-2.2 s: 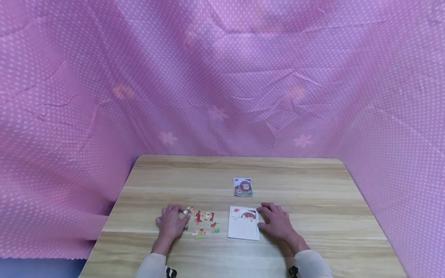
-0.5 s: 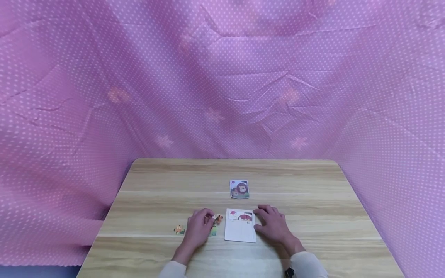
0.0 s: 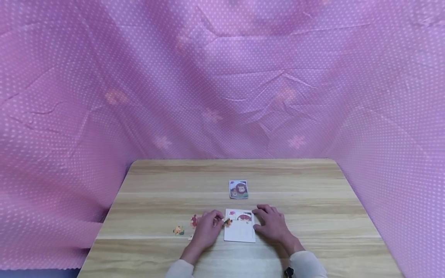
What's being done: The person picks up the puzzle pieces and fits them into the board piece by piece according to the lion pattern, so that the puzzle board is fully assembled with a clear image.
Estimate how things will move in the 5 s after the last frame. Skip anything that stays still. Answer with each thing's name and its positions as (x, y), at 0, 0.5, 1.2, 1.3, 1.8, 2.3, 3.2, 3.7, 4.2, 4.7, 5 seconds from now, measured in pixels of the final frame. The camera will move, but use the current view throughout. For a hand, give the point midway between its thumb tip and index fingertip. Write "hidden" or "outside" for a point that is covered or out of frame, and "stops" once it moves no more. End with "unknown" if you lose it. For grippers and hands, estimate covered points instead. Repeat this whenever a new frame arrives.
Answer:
left hand: (221, 219) (225, 217) (225, 215) (225, 214) (225, 217) (227, 224) (228, 225) (219, 218) (211, 217) (199, 215) (195, 216)

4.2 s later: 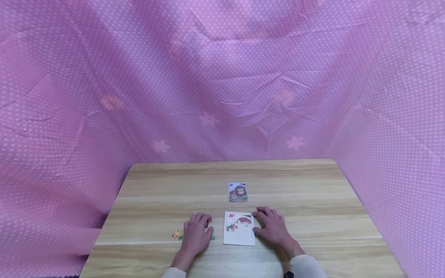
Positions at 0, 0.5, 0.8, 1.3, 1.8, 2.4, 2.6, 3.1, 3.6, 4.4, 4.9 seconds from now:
puzzle piece with red-brown lion mane: (192, 225) (192, 225) (192, 225) (192, 225) (193, 224) (197, 233) (196, 235) (208, 233) (221, 229) (233, 227) (237, 230)
left hand: (210, 222) (198, 220) (194, 222) (193, 223) (193, 224) (195, 231) (195, 227) (207, 228) (219, 224) (228, 224) (232, 227)

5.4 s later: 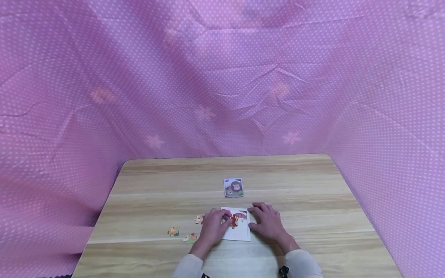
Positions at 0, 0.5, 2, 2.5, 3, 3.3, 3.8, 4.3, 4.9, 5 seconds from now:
puzzle piece with lion face: (200, 219) (200, 219) (200, 219) (200, 219) (200, 219) (200, 219) (200, 219) (194, 215) (209, 216) (213, 217)
left hand: (229, 218) (227, 214) (227, 216) (208, 212) (201, 212) (196, 211) (194, 212) (193, 213) (206, 213) (210, 213)

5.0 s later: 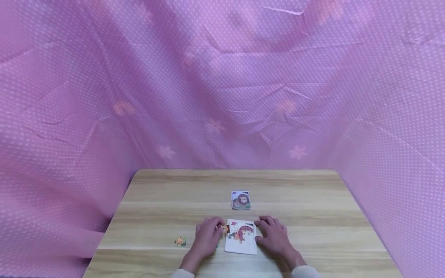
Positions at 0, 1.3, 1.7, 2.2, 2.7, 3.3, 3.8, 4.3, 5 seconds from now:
puzzle piece with lion face: (225, 229) (247, 229) (249, 232) (248, 232) (248, 228) (248, 229) (249, 232) stops
left hand: (221, 225) (243, 224) (246, 228) (244, 227) (244, 227) (244, 227) (247, 230) (247, 230) (230, 229)

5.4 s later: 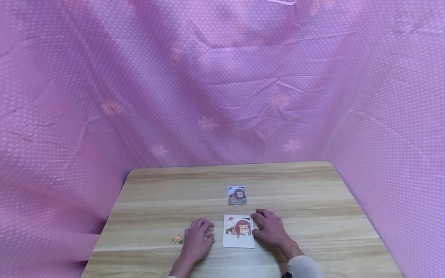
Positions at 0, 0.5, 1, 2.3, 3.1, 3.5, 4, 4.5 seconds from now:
corner puzzle piece with yellow lion cub: (178, 239) (178, 241) (178, 242) (176, 243) (180, 243) (187, 242) (198, 242) (217, 241)
left hand: (212, 230) (191, 233) (180, 238) (174, 242) (177, 243) (182, 240) (194, 236) (214, 236)

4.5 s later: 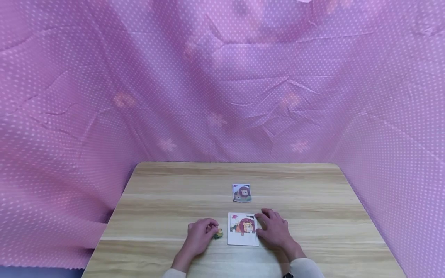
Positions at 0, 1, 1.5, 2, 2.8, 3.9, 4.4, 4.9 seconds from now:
corner puzzle piece with yellow lion cub: (218, 232) (236, 238) stops
left hand: (216, 227) (234, 232) (235, 231) (236, 233) (235, 237) (211, 241) (201, 244) (199, 245)

